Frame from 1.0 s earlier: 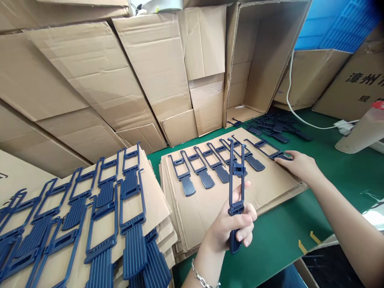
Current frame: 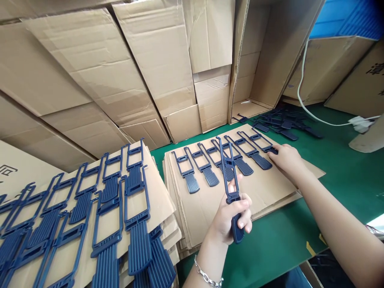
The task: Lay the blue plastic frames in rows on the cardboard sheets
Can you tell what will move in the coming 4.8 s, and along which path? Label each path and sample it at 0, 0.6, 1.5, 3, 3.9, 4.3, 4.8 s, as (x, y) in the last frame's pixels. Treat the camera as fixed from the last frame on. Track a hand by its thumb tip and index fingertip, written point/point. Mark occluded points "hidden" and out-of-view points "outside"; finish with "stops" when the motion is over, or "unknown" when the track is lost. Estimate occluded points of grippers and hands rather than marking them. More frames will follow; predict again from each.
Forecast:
blue plastic frame: (232, 188) (237, 190) (244, 195) (248, 197) (260, 203) (256, 200) (259, 203)
left hand: (248, 203)/(242, 179) (256, 209)/(246, 177) (265, 214)/(252, 179) (269, 215)/(257, 183) (280, 236)/(274, 195) (275, 228)/(270, 192) (279, 233)/(271, 193)
right hand: (269, 151)/(271, 148) (264, 150)/(267, 147) (247, 157)/(245, 150) (238, 166)/(237, 154) (240, 170)/(235, 155) stops

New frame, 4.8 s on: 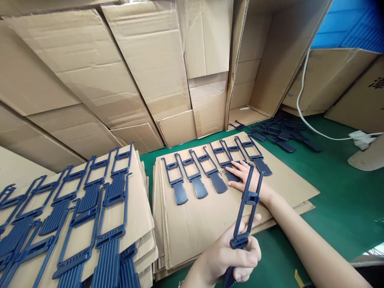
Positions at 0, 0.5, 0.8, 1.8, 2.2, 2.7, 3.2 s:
blue plastic frame: (244, 228) (238, 221) (214, 207) (207, 199) (202, 212) (195, 232) (197, 237)
left hand: (261, 269)/(259, 216) (251, 254)/(252, 212) (226, 227)/(225, 193) (223, 212)/(214, 187) (226, 227)/(205, 204) (210, 250)/(218, 235) (201, 274)/(214, 259)
right hand: (229, 182)/(226, 168) (236, 182)/(234, 168) (239, 179)/(237, 168) (258, 178)/(252, 171) (225, 269)/(219, 233) outside/(209, 247) outside/(206, 256)

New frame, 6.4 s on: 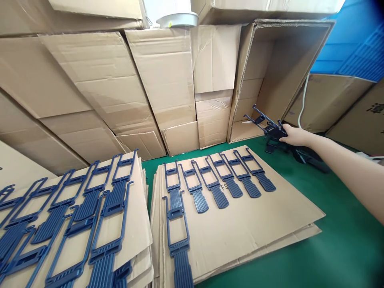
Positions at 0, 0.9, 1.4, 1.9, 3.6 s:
bunch of blue plastic frames: hidden (305, 125) outside (339, 242) outside

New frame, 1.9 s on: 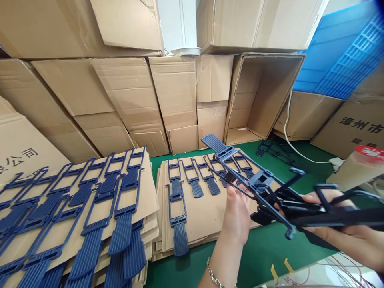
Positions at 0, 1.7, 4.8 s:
bunch of blue plastic frames: (288, 204) (247, 236) hidden
left hand: (227, 188)/(244, 176) (238, 213)/(234, 236) unknown

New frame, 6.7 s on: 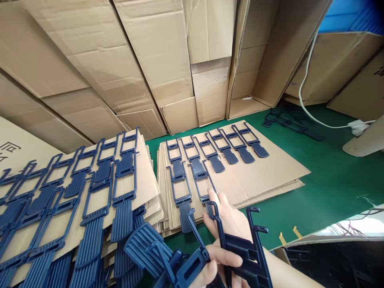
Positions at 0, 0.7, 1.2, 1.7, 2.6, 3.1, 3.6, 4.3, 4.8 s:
bunch of blue plastic frames: hidden hidden (201, 251) (195, 249) (196, 180) (191, 186) (183, 192) stops
blue plastic frame: (205, 191) (204, 190) (203, 189) (201, 187) (208, 200) stops
blue plastic frame: hidden hidden hidden hidden (226, 177) (230, 176) (258, 173) (234, 187) (230, 184)
blue plastic frame: hidden hidden hidden hidden hidden hidden (212, 182) (207, 178) (207, 176)
right hand: (208, 211)/(208, 190) (208, 216)/(201, 191) (209, 213)/(200, 184) (206, 210)/(196, 184) (240, 205)/(238, 201) (246, 192)/(241, 195) (264, 204)/(260, 187) (245, 218)/(237, 198) (243, 214)/(232, 194)

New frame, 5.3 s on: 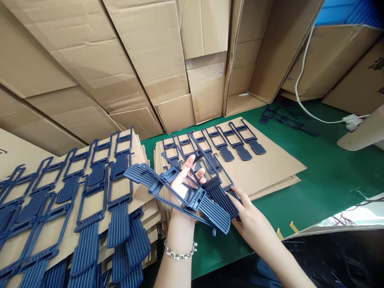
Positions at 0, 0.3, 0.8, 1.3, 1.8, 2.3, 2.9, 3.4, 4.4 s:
bunch of blue plastic frames: (181, 194) (184, 195) (185, 201) (182, 196) (183, 194) (185, 193) (188, 195) (190, 197) (186, 195)
blue plastic frame: (209, 179) (216, 183) (222, 187) (257, 178) (244, 179) stops
blue plastic frame: hidden hidden hidden (198, 200) (200, 199) (202, 200) (209, 203) (233, 192) (267, 177)
left hand: (188, 168)/(192, 156) (194, 169)/(200, 159) (200, 172)/(208, 165) (197, 171)/(200, 168) (204, 172)/(205, 169) (204, 172)/(204, 169) (210, 171)/(213, 169) (215, 173)/(233, 180) (209, 170)/(221, 174)
right hand: (239, 214)/(225, 194) (241, 224)/(233, 196) (229, 213)/(215, 201) (265, 199)/(267, 181) (255, 200)/(252, 184) (248, 196)/(248, 181) (228, 239)/(225, 206) unknown

